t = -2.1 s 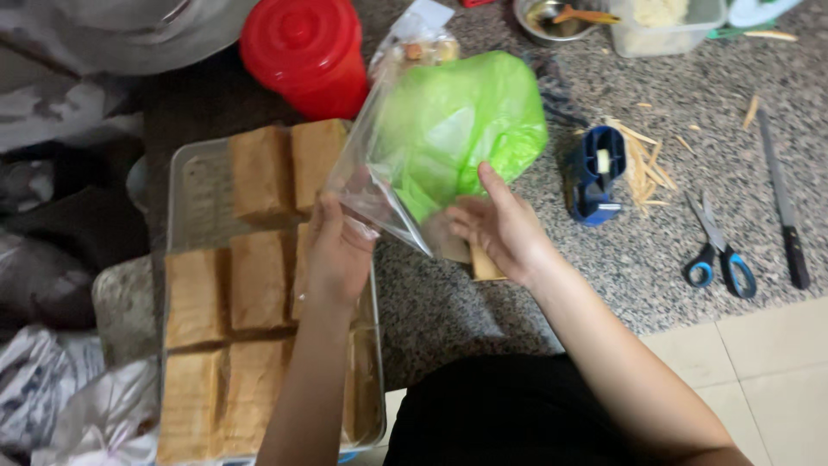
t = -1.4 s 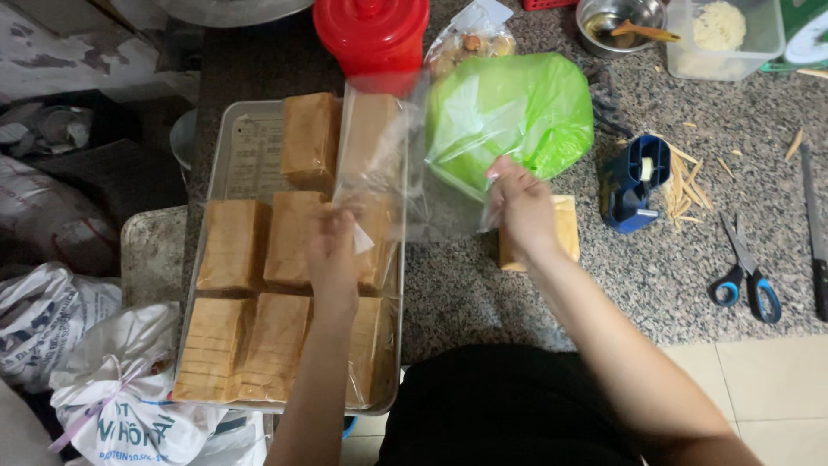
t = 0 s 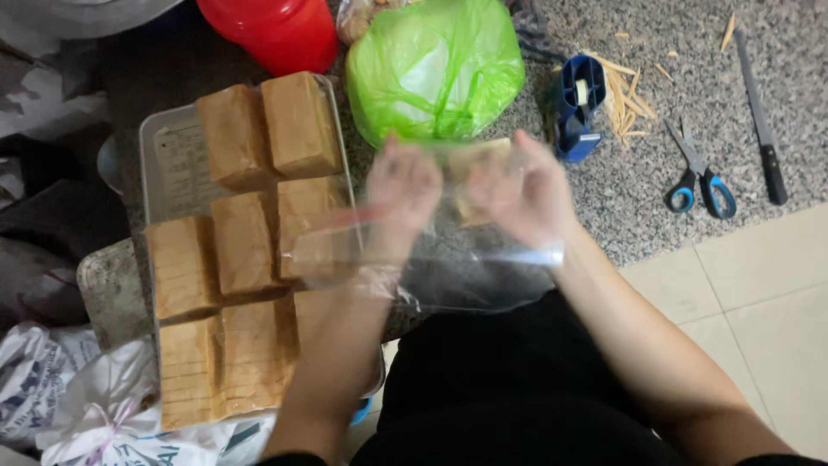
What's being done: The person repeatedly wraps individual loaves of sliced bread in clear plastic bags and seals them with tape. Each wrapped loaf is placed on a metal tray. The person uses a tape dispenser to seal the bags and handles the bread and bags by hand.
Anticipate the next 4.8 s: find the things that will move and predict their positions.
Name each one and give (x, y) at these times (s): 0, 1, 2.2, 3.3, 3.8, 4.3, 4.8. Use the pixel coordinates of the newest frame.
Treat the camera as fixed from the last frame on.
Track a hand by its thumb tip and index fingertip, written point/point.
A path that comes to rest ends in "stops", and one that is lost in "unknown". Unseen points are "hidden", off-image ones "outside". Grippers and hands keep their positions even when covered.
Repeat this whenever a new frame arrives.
loaf of sliced bread: (479, 179) (479, 179) (483, 184) (480, 189) (476, 199) (462, 161) (463, 151)
clear plastic bag: (433, 239) (499, 240) (489, 194) (477, 179) (476, 193) (464, 158) (468, 145)
left hand: (395, 131)/(397, 145) (442, 169)/(449, 165) (458, 195)/(439, 182) (464, 244)/(453, 244) (421, 158)/(414, 177) (445, 138)/(445, 136) (442, 196)/(453, 200)
right hand: (524, 135)/(523, 164) (523, 142)/(514, 135) (503, 175)/(501, 172) (510, 246)/(507, 237) (531, 168)/(541, 182) (492, 153)/(508, 158) (494, 87)/(502, 90)

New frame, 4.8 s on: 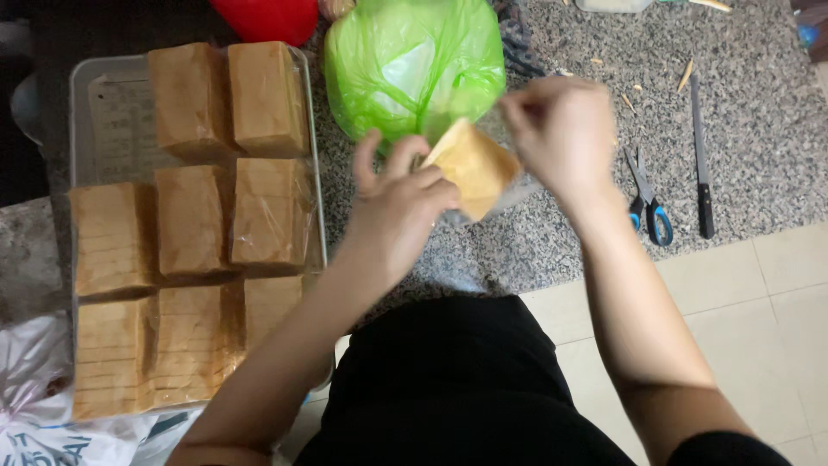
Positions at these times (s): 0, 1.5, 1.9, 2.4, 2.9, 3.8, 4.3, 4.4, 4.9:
loaf of sliced bread: (471, 170) (441, 194) (446, 201) (448, 208) (450, 210) (458, 204) (469, 196) stops
clear plastic bag: (474, 162) (439, 183) (446, 190) (449, 196) (450, 206) (458, 204) (468, 196) stops
left hand: (441, 212)/(452, 218) (424, 200)/(400, 173) (450, 261)/(435, 207) (444, 266)/(455, 225) (447, 263)/(462, 227) (446, 247)/(460, 206) (464, 239)/(478, 207) stops
right hand: (508, 105)/(515, 109) (445, 225)/(442, 189) (456, 230)/(458, 212) (453, 178)/(468, 125) (429, 184)/(418, 177) (502, 228)/(496, 217) (580, 137)/(576, 143) (579, 137)/(574, 145) (589, 169)/(579, 168)

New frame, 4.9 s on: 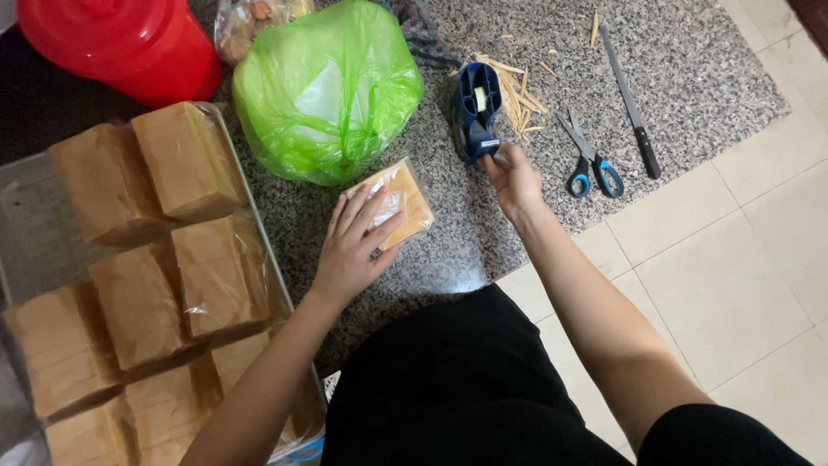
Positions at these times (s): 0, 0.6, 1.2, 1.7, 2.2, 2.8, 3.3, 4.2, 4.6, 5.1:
loaf of sliced bread: (392, 205) (392, 203) (391, 202) (391, 201) (385, 205) (385, 202) (386, 201) outside (22, 223) (22, 223)
clear plastic bag: (392, 205) (392, 203) (391, 202) (391, 201) (385, 205) (385, 202) (386, 201) outside (22, 223) (22, 223)
rectangular metal tray: (147, 311) (147, 311) (147, 311) (147, 311) (147, 311) (147, 311) (147, 311) (147, 311) (147, 311) (160, 368)
left hand: (398, 246)/(403, 214) (400, 245)/(402, 212) (398, 242)/(403, 210) (395, 243)/(400, 210) (395, 244)/(359, 202) (394, 247)/(384, 211) (395, 252)/(406, 240) outside outside outside
right hand: (506, 147)/(498, 148) (503, 150)/(495, 150) (485, 144)/(477, 151) (466, 166)/(462, 171) (424, 234)/(431, 208) (447, 234)/(417, 248) (479, 228)/(476, 239) (333, 265)/(330, 265) (318, 291)/(317, 294) (142, 157)/(153, 157)

